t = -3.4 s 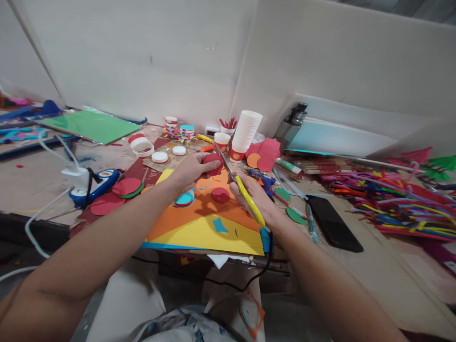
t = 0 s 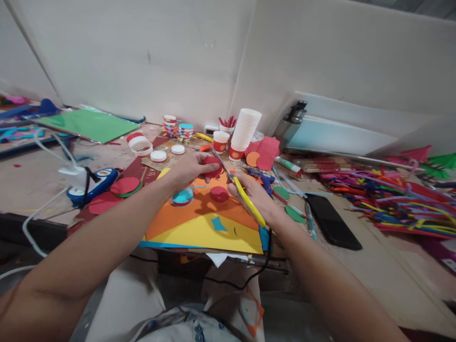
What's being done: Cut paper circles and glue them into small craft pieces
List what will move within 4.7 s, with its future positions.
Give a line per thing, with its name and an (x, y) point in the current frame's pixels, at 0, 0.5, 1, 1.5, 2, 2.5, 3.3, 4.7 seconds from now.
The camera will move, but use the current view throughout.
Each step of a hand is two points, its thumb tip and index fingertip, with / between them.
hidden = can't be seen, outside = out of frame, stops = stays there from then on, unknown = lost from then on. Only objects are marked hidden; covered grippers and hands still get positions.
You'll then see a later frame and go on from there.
yellow-handled scissors: (235, 181) (234, 181) (233, 181) (233, 183) (226, 184) (230, 185) (238, 187) (238, 187)
red paper circle: (212, 166) (213, 165) (213, 166) (203, 158) (190, 161) (190, 170) (200, 175) (211, 155)
cut paper cup base with blue circle: hidden hidden hidden (189, 173) (189, 173) (189, 173) (200, 177) (211, 156)
left hand: (222, 166)/(217, 170) (221, 163)/(217, 168) (222, 163)/(216, 169) (211, 152)/(206, 156) (193, 158)/(192, 156) (190, 168)/(189, 165) (202, 167)/(199, 167) (206, 143)/(218, 142)
right hand: (226, 184)/(232, 190) (226, 183)/(230, 187) (225, 184)/(234, 191) (224, 183)/(229, 185) (232, 186)/(236, 181) (207, 177)/(211, 174) (197, 184)/(201, 171) (209, 162)/(215, 146)

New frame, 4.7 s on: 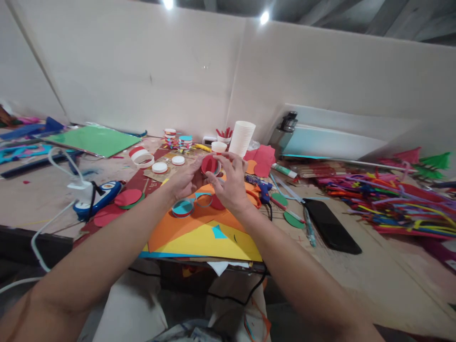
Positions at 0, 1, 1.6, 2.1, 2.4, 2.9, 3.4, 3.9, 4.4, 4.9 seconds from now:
red paper circle: (209, 165) (205, 166) (199, 167) (206, 172) (209, 176) (216, 182) (220, 179) (224, 176) (218, 169) (218, 169)
red paper circle: (217, 201) (217, 201) (217, 201) (217, 201) (217, 201) (217, 201) (218, 201) (224, 177) (218, 169) (218, 169)
cut paper cup base with blue circle: (209, 166) (205, 165) (200, 167) (218, 176) (214, 174) (207, 167) (205, 185) stops
left hand: (204, 154)/(215, 154) (202, 156)/(212, 152) (200, 158)/(207, 154) (223, 185)/(228, 165) (220, 183)/(222, 161) (206, 155)/(209, 158) (197, 174)/(197, 176) (222, 173)/(219, 181) (221, 172)/(217, 173) (218, 169)/(216, 172)
right hand: (208, 172)/(212, 157) (227, 167)/(226, 167) (223, 199)/(220, 194) (234, 165)/(220, 171) (234, 163)/(220, 170) (217, 176)/(217, 171) (220, 202)/(212, 191) (222, 173)/(224, 173) (220, 169)/(219, 175) (221, 171)/(223, 174)

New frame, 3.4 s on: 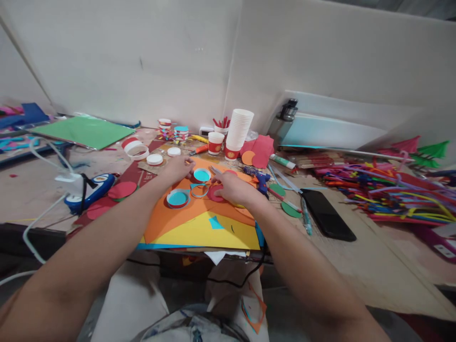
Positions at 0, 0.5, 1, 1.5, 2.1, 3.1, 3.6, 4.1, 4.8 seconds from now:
yellow-handled scissors: (228, 187) (228, 187) (228, 187) (228, 187) (228, 187) (235, 153) (233, 155) (228, 156) (226, 158)
red paper circle: (217, 170) (222, 167) (215, 160) (215, 160) (213, 164) (201, 148) (212, 145) (209, 146) (207, 148)
red paper circle: (216, 193) (221, 167) (215, 159) (214, 159) (213, 162) (199, 144) (212, 141) (208, 142) (205, 144)
left hand: (195, 166)/(194, 168) (219, 164)/(217, 173) (219, 163)/(215, 164) (215, 160)/(213, 163) (217, 161)/(214, 163) (203, 143)/(199, 144) (214, 140)/(211, 141) (211, 142)/(209, 141) (210, 142)/(206, 144)
right hand: (217, 193)/(210, 183) (220, 163)/(221, 164) (218, 160)/(217, 166) (218, 161)/(221, 165) (218, 161)/(219, 167) (231, 174)/(226, 153) (221, 164)/(223, 165) (219, 166)/(220, 166) (217, 169)/(221, 171)

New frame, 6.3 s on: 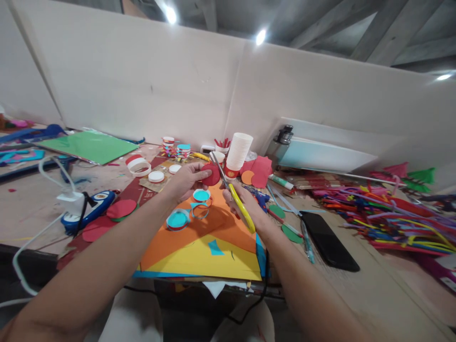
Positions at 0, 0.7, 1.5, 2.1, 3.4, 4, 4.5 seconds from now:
red paper circle: (210, 175) (210, 175) (207, 177) (207, 179) (201, 182) (214, 195) (220, 196)
red paper circle: (210, 175) (210, 175) (207, 177) (207, 179) (201, 182) (214, 195) (220, 196)
left hand: (215, 172)/(208, 174) (215, 173)/(207, 174) (213, 175)/(205, 175) (212, 177)/(204, 178) (205, 182)/(205, 182) (218, 197)/(215, 197) (224, 198)/(225, 193)
right hand: (221, 192)/(221, 192) (221, 192)/(221, 191) (219, 194)/(222, 197) (221, 195)/(225, 199) (220, 201)/(221, 202) (221, 194)/(228, 179) (223, 193)/(230, 182)

